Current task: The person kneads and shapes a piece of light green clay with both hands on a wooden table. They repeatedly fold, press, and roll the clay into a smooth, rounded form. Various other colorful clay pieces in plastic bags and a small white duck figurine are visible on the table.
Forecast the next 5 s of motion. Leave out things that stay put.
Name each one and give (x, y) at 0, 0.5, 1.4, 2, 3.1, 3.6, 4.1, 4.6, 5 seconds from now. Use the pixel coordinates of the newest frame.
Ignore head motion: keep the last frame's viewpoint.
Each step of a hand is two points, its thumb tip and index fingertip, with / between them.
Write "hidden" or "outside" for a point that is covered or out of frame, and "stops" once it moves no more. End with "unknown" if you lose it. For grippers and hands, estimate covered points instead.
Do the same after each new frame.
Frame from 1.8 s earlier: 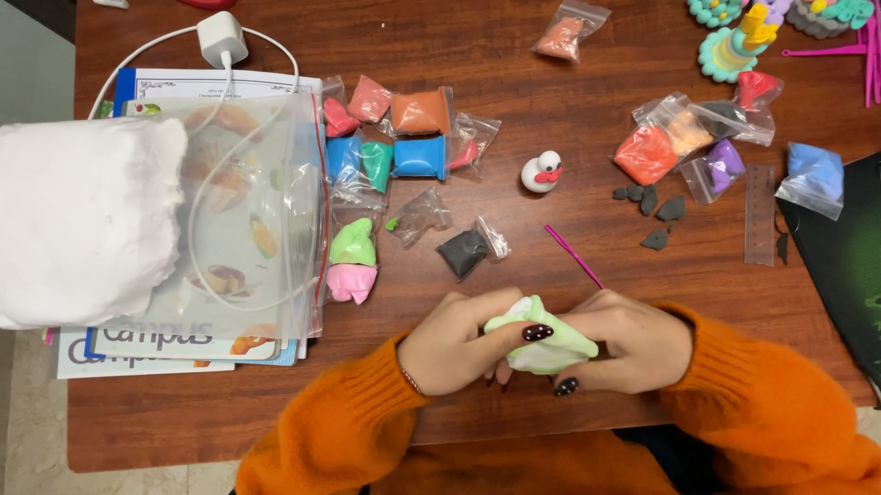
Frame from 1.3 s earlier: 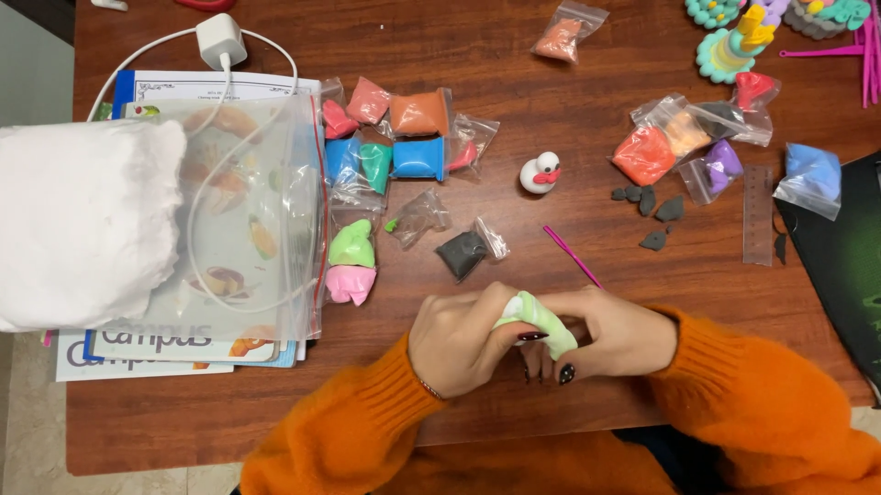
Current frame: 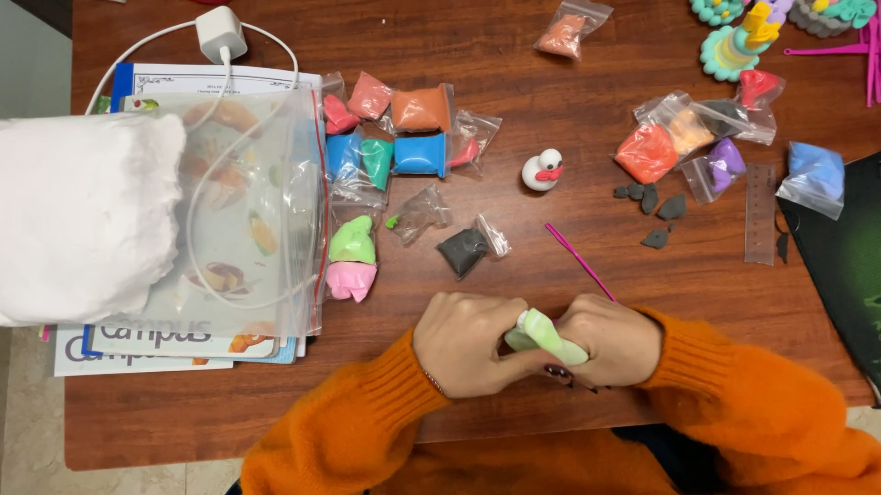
light green clay lump: (545, 337) (544, 336) (530, 302) (539, 319) (544, 301) (530, 301) (528, 296) (536, 309) (532, 349)
left hand: (559, 363)/(509, 338) (553, 345)/(511, 355) (526, 300)/(520, 304) (547, 356)/(543, 318) (537, 316)/(523, 344) (532, 313)/(525, 313) (535, 309)/(538, 242) (541, 322)/(553, 267) (538, 364)/(524, 345)
right hand: (540, 376)/(585, 364) (531, 374)/(535, 346) (522, 332)/(566, 297) (527, 343)/(535, 302) (551, 301)/(574, 308) (519, 326)/(568, 321) (509, 329)/(550, 291) (531, 326)/(564, 327) (535, 375)/(579, 366)

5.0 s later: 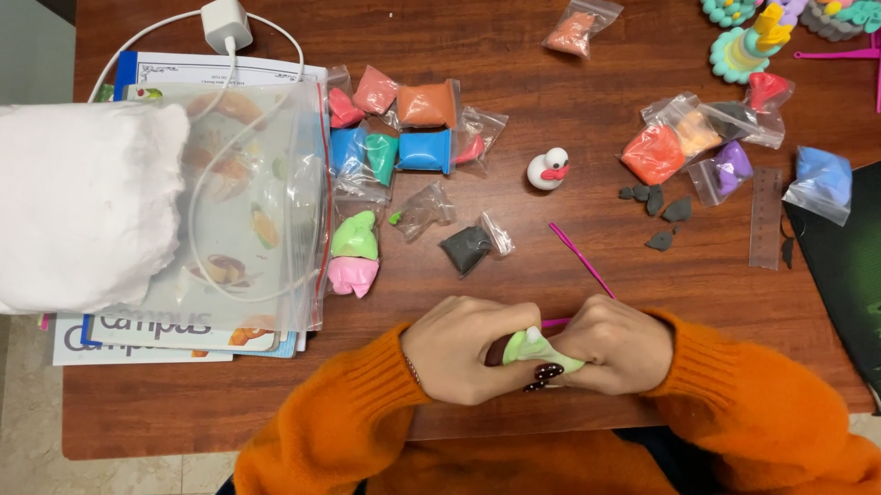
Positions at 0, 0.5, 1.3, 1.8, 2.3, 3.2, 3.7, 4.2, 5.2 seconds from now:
light green clay lump: (537, 351) (553, 339) (547, 293) (550, 263) (525, 273) (541, 282) (551, 337) (555, 337) (534, 311)
left hand: (543, 366)/(528, 347) (524, 330)/(540, 328) (511, 271)/(504, 309) (515, 282)/(516, 233) (517, 273)/(538, 253) (535, 303)/(528, 299) (554, 370)/(516, 329) (549, 347)/(518, 357) (557, 356)/(506, 310)
right hand: (539, 377)/(583, 370) (534, 374)/(543, 342) (570, 308)/(562, 313) (578, 262)/(597, 298) (576, 299)/(587, 265) (535, 300)/(545, 256) (551, 352)/(553, 342) (560, 353)/(568, 348) (540, 357)/(565, 354)

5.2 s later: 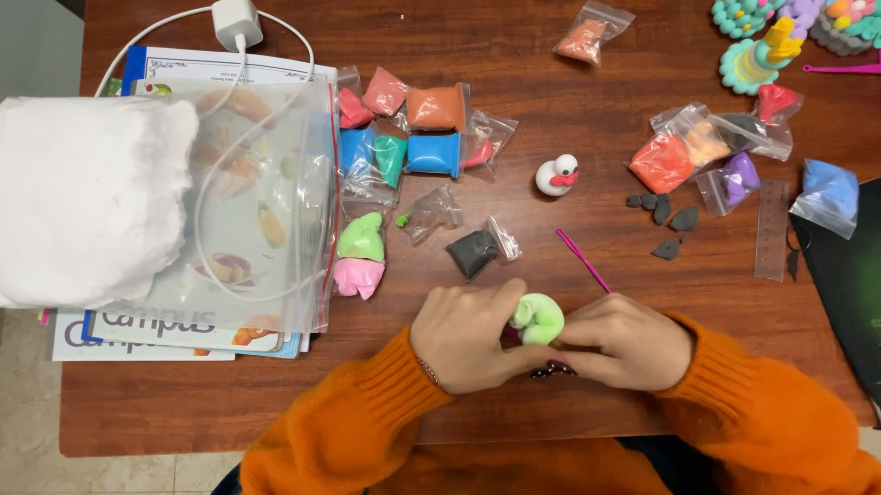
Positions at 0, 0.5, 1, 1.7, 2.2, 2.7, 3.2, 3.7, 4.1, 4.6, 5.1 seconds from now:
light green clay lump: (538, 318) (552, 340) (558, 352) (536, 303) (553, 337) (560, 327) (558, 310) (565, 313) (555, 304) (556, 329) (570, 327)
left hand: (561, 364)/(511, 316) (564, 395)/(535, 339) (553, 359)/(543, 352) (551, 309)/(515, 320) (568, 364)/(535, 326) (549, 326)/(522, 347) (519, 291)/(527, 272) (576, 357)/(570, 253) (557, 331)/(560, 271) (563, 348)/(569, 282) (569, 381)/(533, 342)
right hand: (543, 365)/(568, 362) (533, 362)/(568, 343) (582, 331)/(586, 344) (514, 331)/(534, 277) (550, 357)/(577, 362) (558, 346)/(575, 376) (563, 354)/(578, 353) (541, 344)/(584, 348) (551, 342)/(580, 342) (539, 351)/(571, 328) (567, 331)/(589, 371)

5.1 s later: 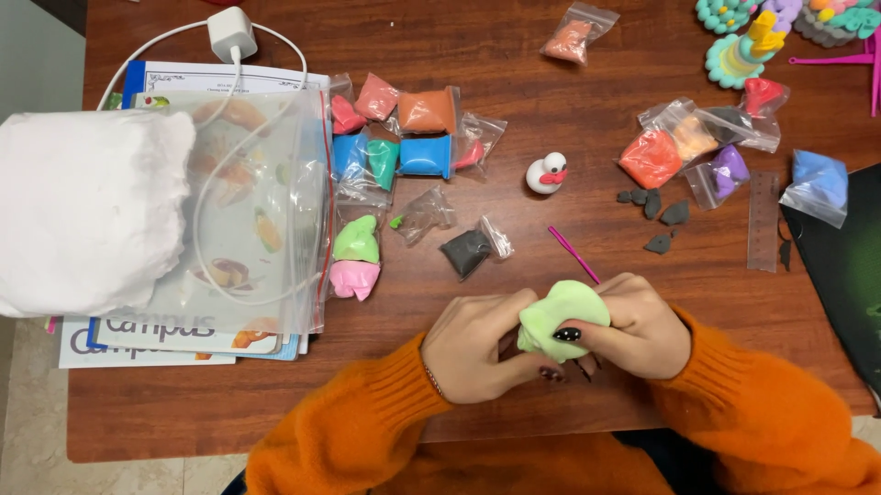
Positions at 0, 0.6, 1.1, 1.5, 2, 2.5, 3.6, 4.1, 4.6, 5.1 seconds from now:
light green clay lump: (562, 319) (535, 289) (546, 304) (539, 350) (538, 317) (538, 293) (550, 335) (534, 302) (522, 308) (549, 301)
left hand: (560, 371)/(526, 335) (533, 304)/(524, 309) (547, 327)/(511, 305) (555, 367)/(521, 344) (516, 296)/(503, 338) (520, 290)/(495, 281) (556, 363)/(529, 339) (529, 295)/(529, 271) (509, 268)/(513, 233) (529, 302)/(527, 263)
right hand: (559, 323)/(583, 362) (529, 324)/(520, 263) (534, 328)/(531, 296) (539, 360)/(583, 369) (558, 335)/(561, 359) (531, 345)/(576, 331) (551, 337)/(576, 340) (553, 322)/(561, 311) (501, 337)/(511, 262) (528, 325)/(539, 279)

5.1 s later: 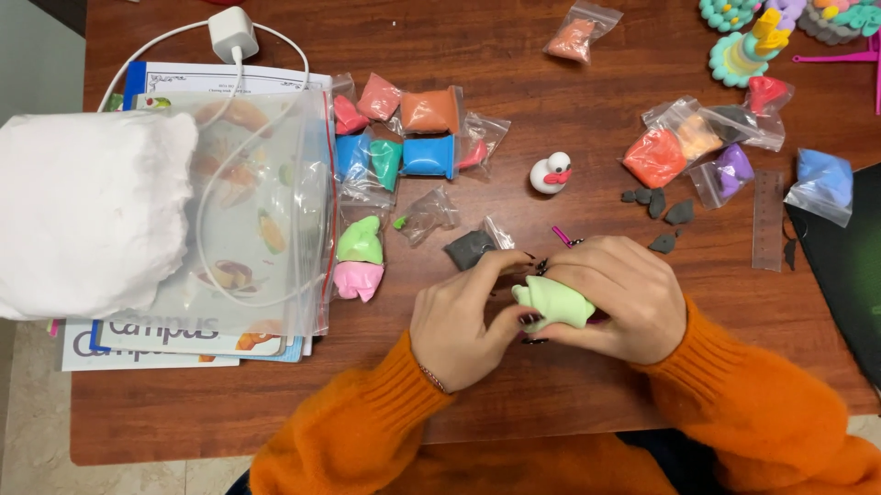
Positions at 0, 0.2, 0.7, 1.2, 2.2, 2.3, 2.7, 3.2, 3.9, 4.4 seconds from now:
light green clay lump: (553, 302) (551, 323) (552, 338) (560, 340) (541, 307) (541, 309) (539, 321) (551, 336) (569, 322) (565, 319)
left hand: (534, 304)/(531, 264) (565, 368)/(536, 303) (573, 391)/(526, 338) (557, 363)/(540, 357) (564, 351)/(522, 310) (567, 364)/(522, 310) (558, 345)/(529, 328) (574, 394)/(535, 339) (566, 367)/(544, 363) (568, 367)/(541, 340)
right hand: (533, 327)/(543, 281) (532, 347)/(540, 318) (546, 353)/(567, 350) (569, 361)/(580, 361) (537, 335)/(579, 350) (532, 347)/(569, 354) (550, 363)/(584, 355) (528, 361)/(574, 331) (578, 298)/(588, 321) (564, 285)/(567, 263)

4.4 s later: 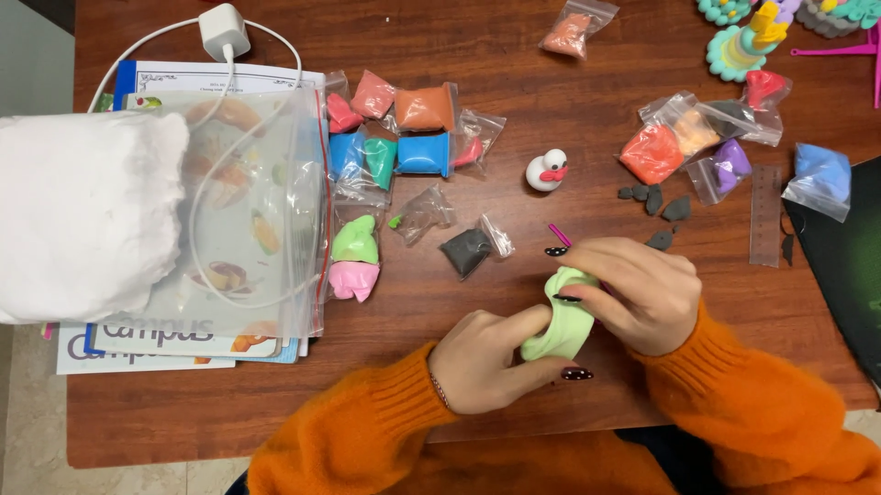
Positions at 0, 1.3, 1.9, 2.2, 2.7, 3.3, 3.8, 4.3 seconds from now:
light green clay lump: (564, 316) (561, 292) (564, 310) (557, 328) (560, 321) (552, 292) (542, 313) (548, 300)
left hand: (567, 364)/(540, 338) (552, 324)/(541, 304) (567, 357)/(534, 315) (566, 373)/(530, 335) (548, 336)/(531, 327) (543, 310)/(528, 309) (543, 330)/(528, 295) (533, 316)/(533, 299)
right hand: (563, 282)/(566, 260) (543, 304)/(559, 273) (555, 323)/(568, 315) (557, 327)/(551, 333) (595, 324)/(552, 282) (534, 316)/(537, 250) (543, 330)/(547, 323) (539, 322)/(540, 288)

